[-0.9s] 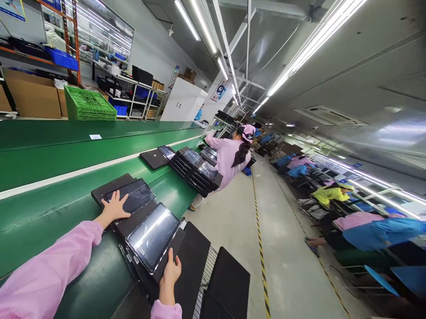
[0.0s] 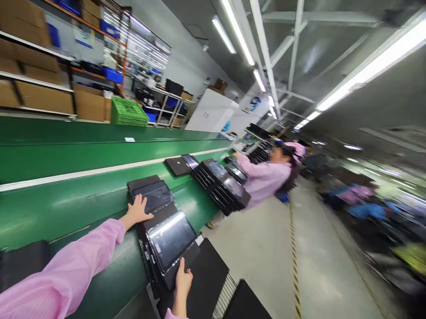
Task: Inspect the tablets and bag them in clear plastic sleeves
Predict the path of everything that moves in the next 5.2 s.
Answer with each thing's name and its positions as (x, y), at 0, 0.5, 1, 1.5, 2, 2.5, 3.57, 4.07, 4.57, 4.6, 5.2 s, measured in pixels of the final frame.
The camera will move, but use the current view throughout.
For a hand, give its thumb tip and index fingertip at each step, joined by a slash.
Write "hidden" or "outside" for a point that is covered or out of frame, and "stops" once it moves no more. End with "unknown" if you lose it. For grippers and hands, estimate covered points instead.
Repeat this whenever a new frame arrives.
tablet in clear sleeve: (172, 239) (159, 241) stops
left hand: (151, 217)/(146, 199) outside unknown

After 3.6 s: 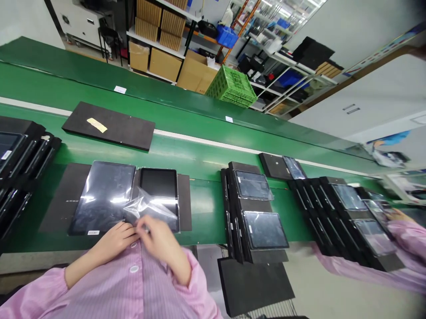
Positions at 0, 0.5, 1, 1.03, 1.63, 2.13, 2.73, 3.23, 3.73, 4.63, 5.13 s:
dark tablet with glossy screen: (103, 198) (103, 198) (103, 198) (103, 198) (107, 198) (107, 197) (103, 201) (125, 181) (121, 200) (108, 203) (133, 208)
dark tablet with glossy screen: (158, 200) (158, 200) (158, 200) (158, 200) (158, 202) (150, 203) (114, 202) (129, 186) (121, 205) (106, 203) (129, 208)
clear plastic film: (150, 209) (115, 245) (151, 208) (154, 207) (159, 201) (154, 201) (120, 200) (134, 185) hidden hidden hidden
right hand: (141, 229)/(137, 230) (99, 269)/(105, 260) (182, 198)/(182, 193) (186, 199)/(184, 195) (167, 210)/(177, 211) (167, 203)/(168, 206) (130, 200)/(135, 209) (141, 186)/(146, 180) (129, 209)/(139, 202) (120, 233)/(119, 202) (146, 220)/(140, 211)

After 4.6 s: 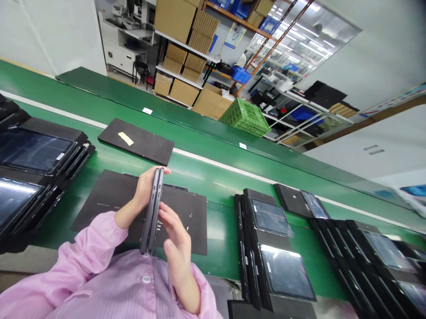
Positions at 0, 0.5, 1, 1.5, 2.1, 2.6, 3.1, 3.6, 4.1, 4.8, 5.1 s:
dark tablet with glossy screen: (155, 211) (172, 219) (173, 224) (177, 234) (176, 233) (177, 229) (177, 229) (174, 230) (172, 234) stops
dark tablet with glossy screen: (150, 211) (168, 219) (168, 225) (173, 235) (172, 234) (173, 230) (173, 229) (169, 230) (167, 233) stops
left hand: (155, 168)/(169, 173) (174, 173)/(183, 180) (176, 177)/(183, 185) (179, 186)/(186, 195) (177, 187)/(185, 196) (181, 181)/(186, 191) (179, 182)/(185, 191) (175, 180)/(181, 191) (174, 183)/(181, 195) (172, 182)/(179, 194) (171, 181)/(178, 194)
right hand: (164, 240)/(159, 212) (178, 233)/(175, 224) (176, 240)/(177, 222) (166, 238)/(183, 210) (165, 236)/(181, 208) (168, 227)/(182, 204) (167, 229)/(181, 205) (201, 225)/(198, 222) (201, 232)/(201, 233) (194, 224)/(195, 224) (193, 229)/(195, 225)

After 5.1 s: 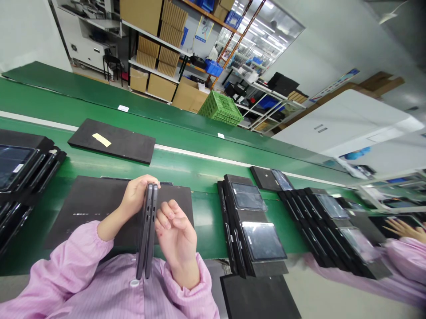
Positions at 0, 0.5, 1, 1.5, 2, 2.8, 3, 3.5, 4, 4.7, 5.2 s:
dark tablet with glossy screen: (152, 229) (151, 229) (153, 229) (154, 226) (143, 228) (133, 200) (132, 200) (136, 201) (145, 194) (143, 196) (148, 209)
dark tablet with glossy screen: (144, 229) (144, 229) (145, 230) (148, 226) (137, 229) (130, 201) (128, 201) (132, 202) (140, 195) (138, 197) (141, 211)
left hand: (146, 177)/(157, 189) (146, 178)/(157, 190) (147, 180)/(159, 191) (145, 178)/(158, 186) (134, 174)/(139, 178) (135, 159)/(139, 152) (135, 159)/(141, 153) (137, 159)/(143, 153) (138, 156)/(141, 151) (136, 156)/(141, 152) (127, 167)/(142, 159)
right hand: (172, 220)/(175, 216) (165, 217)/(169, 216) (140, 234)/(155, 197) (142, 228)/(153, 193) (136, 255)/(140, 205) (127, 250)/(136, 206) (133, 239)/(134, 205) (137, 235)/(137, 208) (142, 227)/(143, 206) (139, 227)/(141, 210) (145, 216)/(149, 193)

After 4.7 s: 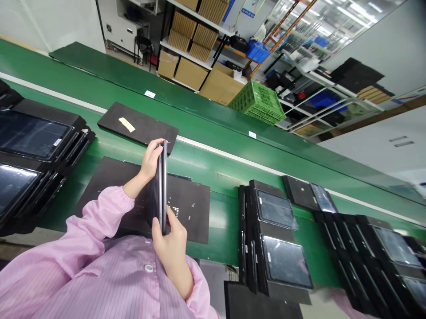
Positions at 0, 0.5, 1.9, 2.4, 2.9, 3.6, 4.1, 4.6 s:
dark tablet with glossy screen: (163, 188) (168, 204) (171, 203) (173, 203) (170, 197) (175, 209) (180, 201) (175, 215)
dark tablet with glossy screen: (158, 188) (162, 205) (165, 202) (166, 202) (164, 197) (167, 208) (172, 201) (168, 215)
left hand: (161, 146)/(166, 142) (153, 157)/(169, 150) (160, 161)/(167, 153) (160, 159)/(165, 164) (166, 164)/(176, 159) (171, 173)/(180, 171) (178, 167)/(184, 165) (158, 161)/(164, 170)
right hand: (156, 219)/(160, 202) (164, 210)/(170, 186) (160, 211)/(174, 189) (166, 217)/(176, 195) (149, 220)/(167, 190) (174, 233)/(178, 196) (184, 218)/(181, 189) (168, 244)/(175, 206)

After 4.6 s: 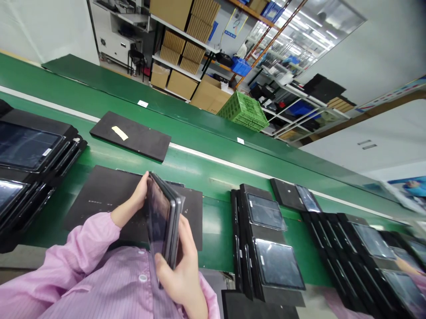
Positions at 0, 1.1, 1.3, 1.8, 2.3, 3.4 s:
dark tablet with glossy screen: (168, 222) (157, 209) (157, 215) (152, 223) (154, 230) (137, 224)
dark tablet with glossy screen: (160, 222) (152, 208) (152, 214) (147, 222) (148, 229) (130, 223)
left hand: (151, 168)/(158, 177) (166, 160)/(174, 164) (168, 175)/(179, 167) (161, 207)/(175, 174) (162, 213)/(175, 183) (145, 193)/(160, 174)
right hand: (161, 251)/(167, 212) (160, 200)/(168, 182) (163, 196)/(175, 167) (158, 206)/(170, 172) (162, 205)/(167, 178) unknown

